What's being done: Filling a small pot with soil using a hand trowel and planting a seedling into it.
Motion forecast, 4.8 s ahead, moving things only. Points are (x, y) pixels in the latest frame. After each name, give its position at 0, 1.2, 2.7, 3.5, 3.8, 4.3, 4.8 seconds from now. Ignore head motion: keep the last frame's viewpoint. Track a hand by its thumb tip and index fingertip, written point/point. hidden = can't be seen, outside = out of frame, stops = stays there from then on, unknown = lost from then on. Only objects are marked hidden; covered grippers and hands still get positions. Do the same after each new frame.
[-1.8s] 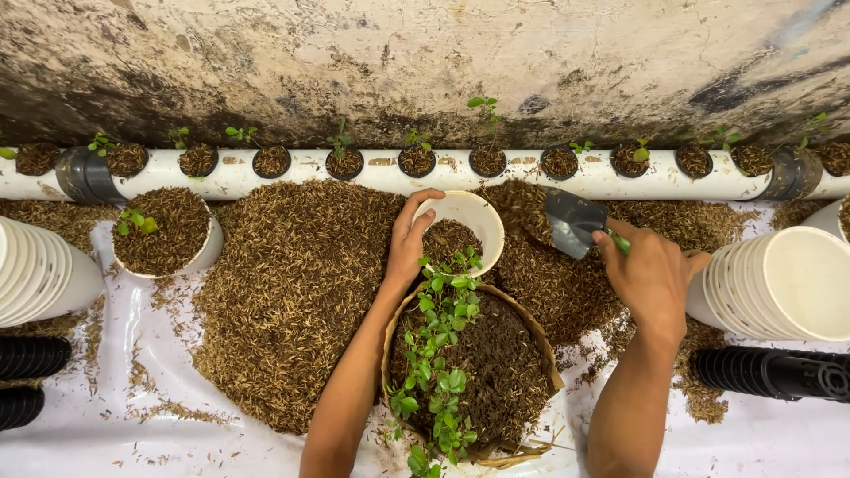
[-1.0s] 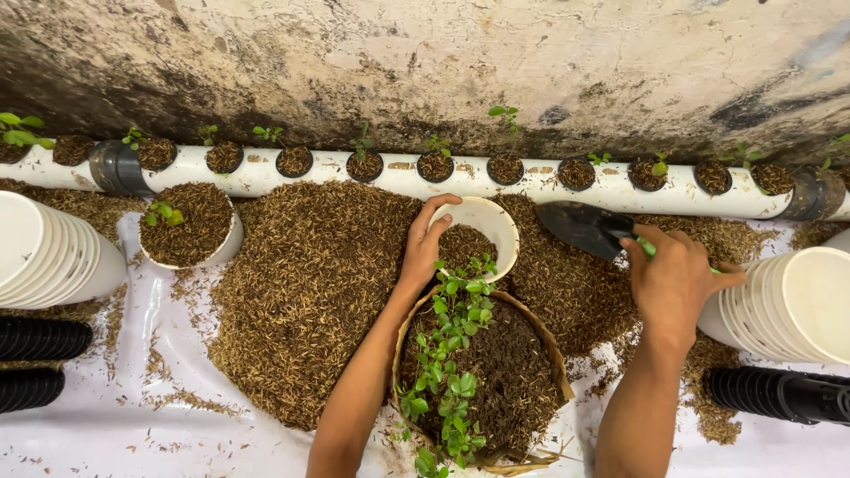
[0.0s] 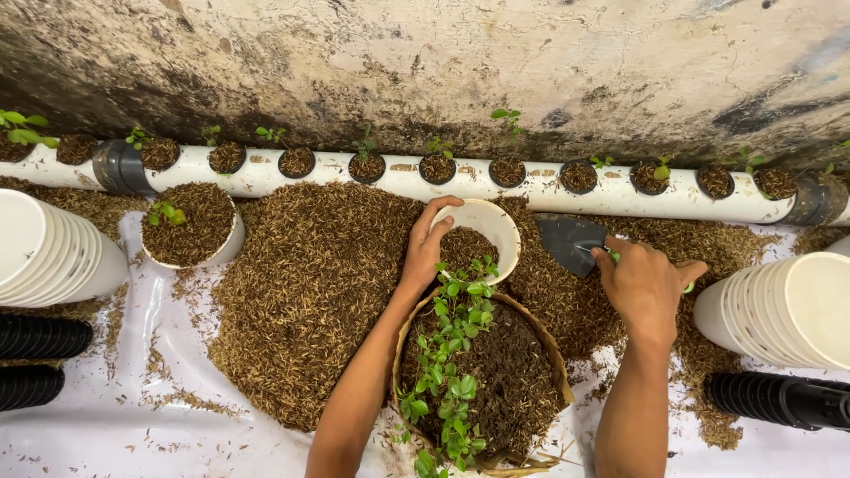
hand trowel with green handle and dark blade: (594, 248) (588, 212) (533, 237) (537, 237) (529, 243) (527, 249) (521, 243)
right hand: (595, 251)/(604, 246) (601, 219)/(600, 215) (532, 245)/(539, 247) (535, 243)/(541, 243) (524, 246)/(526, 242) (520, 252)/(517, 248) (518, 246)/(515, 243)

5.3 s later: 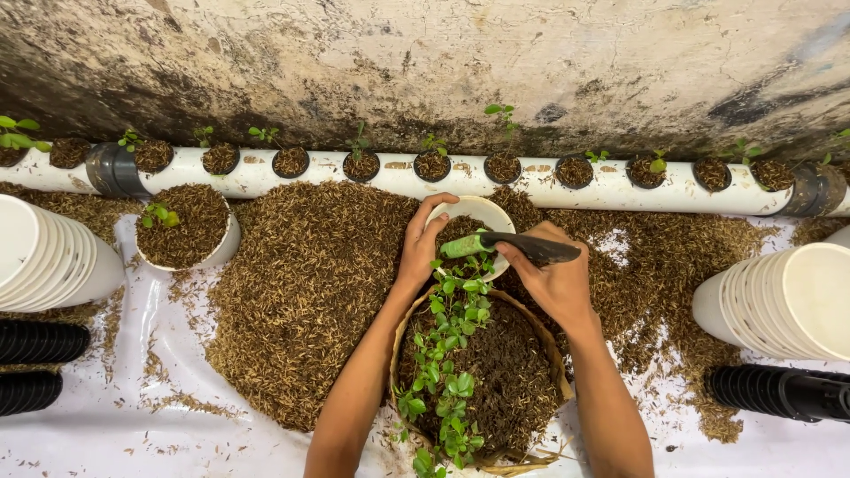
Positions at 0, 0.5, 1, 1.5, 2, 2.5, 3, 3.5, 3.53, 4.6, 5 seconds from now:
hand trowel with green handle and dark blade: (507, 243) (501, 245) (527, 234) (529, 228) (523, 231) (513, 232) (514, 233) (508, 239) (506, 242) (517, 234) (520, 234)
right hand: (505, 246)/(509, 251) (498, 243)/(492, 238) (529, 232)/(528, 234) (529, 228)/(535, 233) (521, 233)/(518, 230) (527, 236)/(517, 225) (517, 234)/(512, 228) (508, 242)/(506, 239) (505, 243)/(503, 240) (518, 236)/(514, 231) (519, 234)/(518, 233)

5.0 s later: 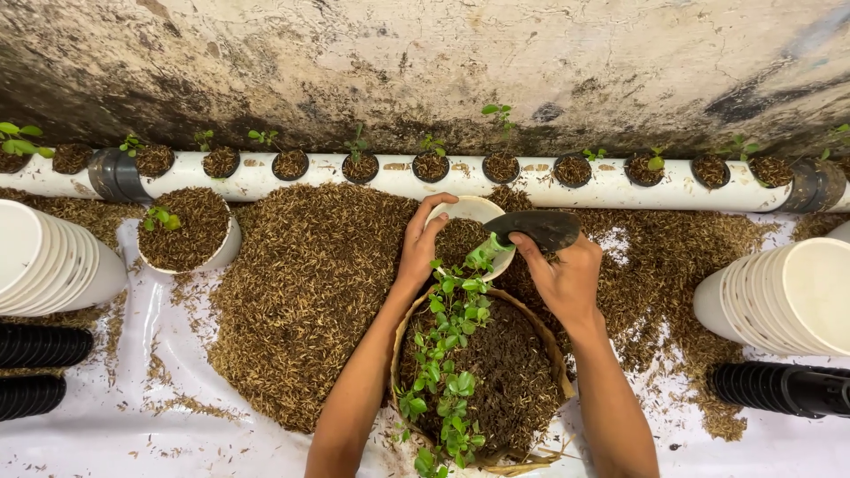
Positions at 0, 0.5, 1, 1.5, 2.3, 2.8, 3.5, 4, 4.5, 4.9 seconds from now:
hand trowel with green handle and dark blade: (518, 232) (507, 238) (506, 246) (506, 240) (603, 214) (582, 239) (585, 244) (588, 234) (592, 237) (583, 220)
right hand: (518, 233)/(516, 232) (510, 240)/(503, 231) (502, 246)/(494, 241) (505, 239)/(497, 235) (607, 238)/(615, 220) (594, 256)/(586, 235) (603, 264)/(597, 245) (597, 236)/(602, 226) (591, 242)/(598, 237) (584, 220)/(596, 213)

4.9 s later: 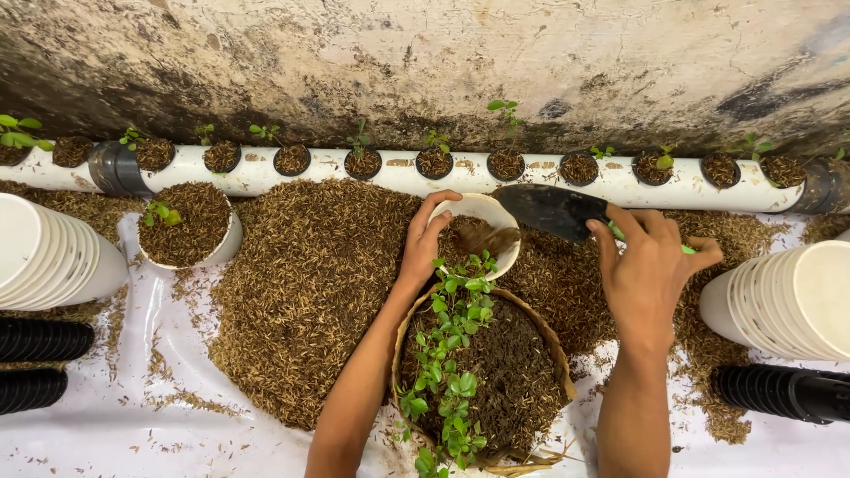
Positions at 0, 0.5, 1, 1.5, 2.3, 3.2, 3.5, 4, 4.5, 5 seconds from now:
hand trowel with green handle and dark blade: (591, 219) (590, 240) (593, 237) (605, 223) (606, 238) (606, 234) (594, 240) (580, 236) (581, 235) (588, 226)
right hand: (592, 220)/(605, 213) (594, 245)/(602, 240) (597, 239)/(607, 236) (613, 224)/(622, 214) (619, 246)/(614, 228) (619, 250)/(627, 224) (607, 258)/(611, 230) (598, 252)/(598, 234) (595, 253)/(596, 236) (592, 238)/(596, 223)

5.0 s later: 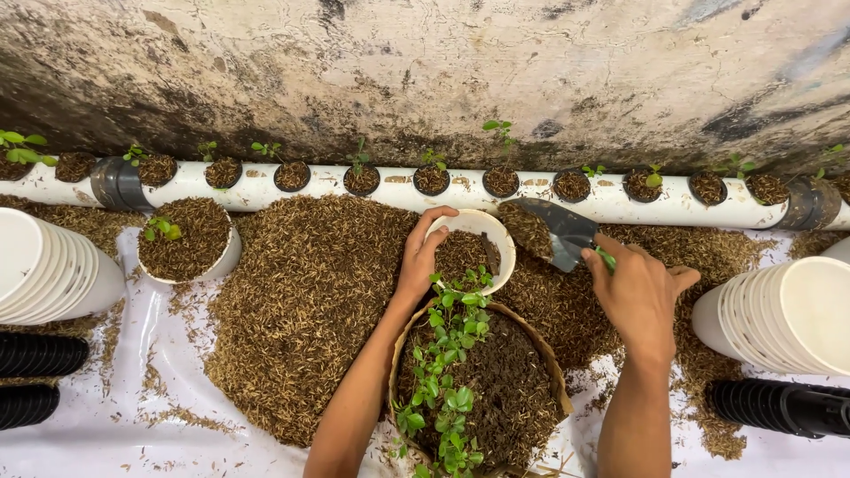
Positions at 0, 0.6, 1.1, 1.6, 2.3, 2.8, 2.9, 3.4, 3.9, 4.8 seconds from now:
hand trowel with green handle and dark blade: (582, 243) (607, 249) (573, 252) (576, 242) (604, 229) (561, 235) (560, 236) (536, 246) (519, 251) (528, 243)
right hand: (586, 254)/(590, 240) (618, 260)/(626, 244) (586, 264)/(587, 254) (586, 253)/(592, 239) (587, 233)/(589, 222) (554, 231)/(550, 224) (554, 230)/(547, 237) (527, 241)/(527, 244) (517, 254)/(514, 252) (527, 251)/(525, 253)

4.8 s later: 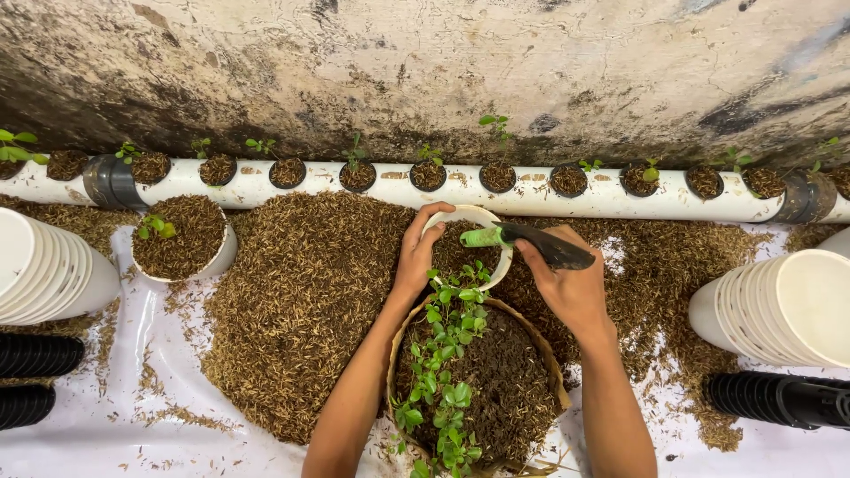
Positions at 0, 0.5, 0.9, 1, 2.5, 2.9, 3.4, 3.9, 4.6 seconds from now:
hand trowel with green handle and dark blade: (523, 238) (517, 246) (527, 243) (532, 241) (534, 243) (524, 243) (513, 244) (526, 241) (608, 221)
right hand: (522, 245)/(521, 248) (515, 249)/(512, 254) (527, 244)/(526, 248) (530, 240)/(528, 245) (535, 249)/(534, 249) (520, 248)/(514, 244) (512, 252)/(501, 246) (526, 244)/(528, 250) (613, 225)/(593, 214)

